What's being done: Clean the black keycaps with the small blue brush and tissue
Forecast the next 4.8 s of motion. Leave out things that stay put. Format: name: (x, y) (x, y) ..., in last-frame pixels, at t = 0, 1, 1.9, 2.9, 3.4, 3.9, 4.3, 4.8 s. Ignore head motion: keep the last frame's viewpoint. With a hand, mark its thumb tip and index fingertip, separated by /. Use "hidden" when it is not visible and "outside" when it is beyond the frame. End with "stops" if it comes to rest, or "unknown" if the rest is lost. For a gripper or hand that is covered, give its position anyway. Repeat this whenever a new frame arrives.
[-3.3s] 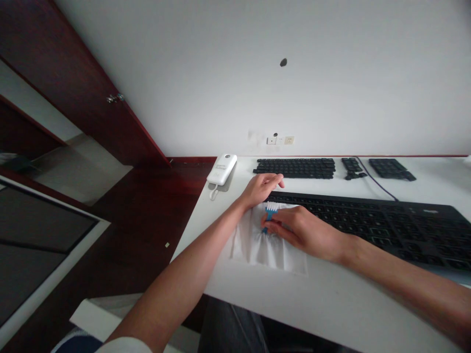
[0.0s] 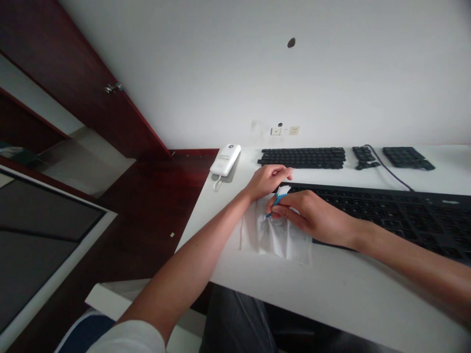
small blue brush with white bristles: (280, 198) (277, 206) (275, 214) (279, 208) (278, 210) (279, 211) (276, 213) (274, 214)
right hand: (275, 207)/(270, 217) (271, 218)/(271, 226) (270, 219)/(270, 226) (274, 218)/(272, 224) (275, 221)/(272, 227) (273, 219)/(269, 227) stops

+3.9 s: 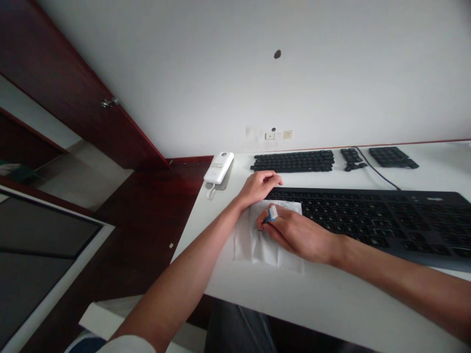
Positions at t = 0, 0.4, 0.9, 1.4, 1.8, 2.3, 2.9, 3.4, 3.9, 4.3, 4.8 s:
small blue brush with white bristles: (270, 217) (267, 220) (265, 221) (270, 210) (274, 205) (270, 212) (265, 215) (267, 215) (264, 212) (265, 217) (263, 220)
right hand: (264, 226)/(261, 233) (263, 226)/(260, 234) (262, 227)/(258, 233) (263, 219)/(260, 223) (265, 217)/(260, 220) (263, 222)/(259, 226) (259, 224)/(259, 231) stops

